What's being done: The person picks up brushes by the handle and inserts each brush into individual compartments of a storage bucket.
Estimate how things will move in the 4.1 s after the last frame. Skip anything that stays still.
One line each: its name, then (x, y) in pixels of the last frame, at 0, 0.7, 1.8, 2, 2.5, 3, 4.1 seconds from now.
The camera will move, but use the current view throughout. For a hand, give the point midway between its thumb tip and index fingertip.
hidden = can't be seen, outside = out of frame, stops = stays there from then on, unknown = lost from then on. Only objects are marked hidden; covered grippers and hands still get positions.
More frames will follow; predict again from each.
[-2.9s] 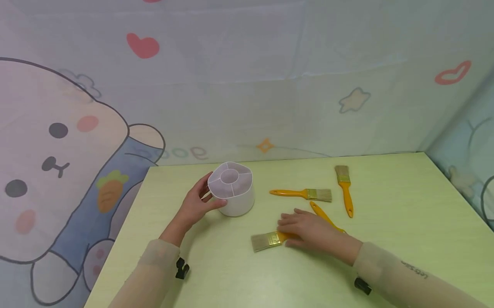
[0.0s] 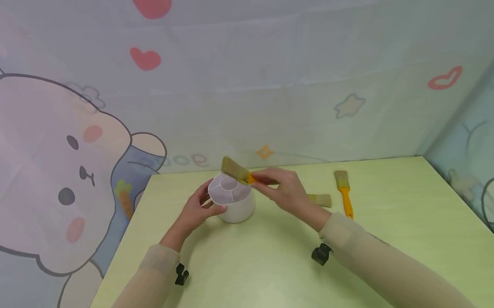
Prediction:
yellow-handled paintbrush: (251, 179) (223, 158) (218, 167) (220, 169) (226, 172) (227, 175) (228, 184)
right hand: (250, 180) (223, 161) (218, 169) (220, 170) (224, 173) (225, 175) (241, 166)

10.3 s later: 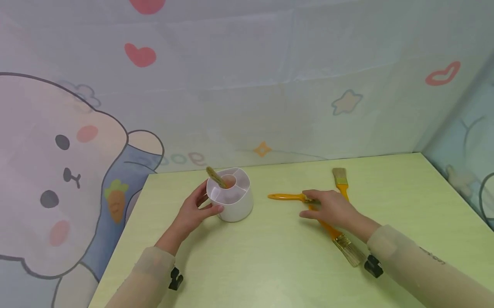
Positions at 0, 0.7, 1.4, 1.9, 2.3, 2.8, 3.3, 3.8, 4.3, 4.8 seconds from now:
yellow-handled paintbrush: (337, 235) (337, 235) (337, 235) (336, 236) (334, 237) (335, 234) (331, 231) (324, 231) (321, 230) (319, 230)
right hand: (296, 200) (307, 210) (319, 214) (318, 214) (314, 215) (314, 223) (310, 227) (304, 227) (316, 236) (318, 237)

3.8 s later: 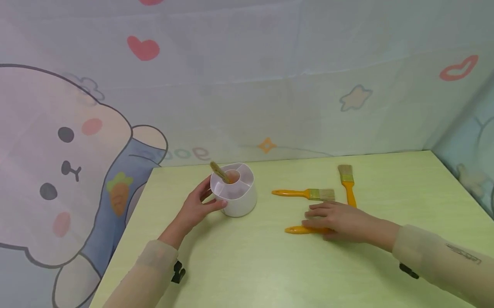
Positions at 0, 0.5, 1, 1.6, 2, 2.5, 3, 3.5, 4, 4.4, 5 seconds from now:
yellow-handled paintbrush: (328, 229) (325, 228) (323, 228) (316, 224) (317, 224) (313, 224) (312, 224) (313, 223) (314, 225) (311, 225) (302, 216)
right hand: (308, 225) (320, 234) (323, 235) (318, 227) (321, 229) (314, 223) (306, 222) (310, 222) (310, 219) (307, 219) (300, 211)

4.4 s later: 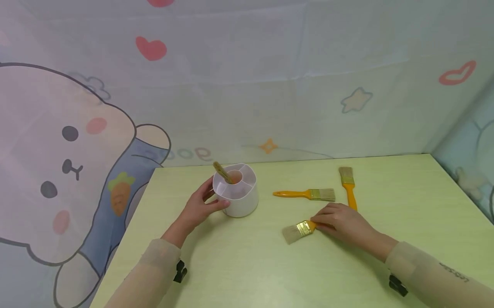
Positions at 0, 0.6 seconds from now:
yellow-handled paintbrush: (312, 225) (303, 216)
right hand: (308, 219) (301, 212)

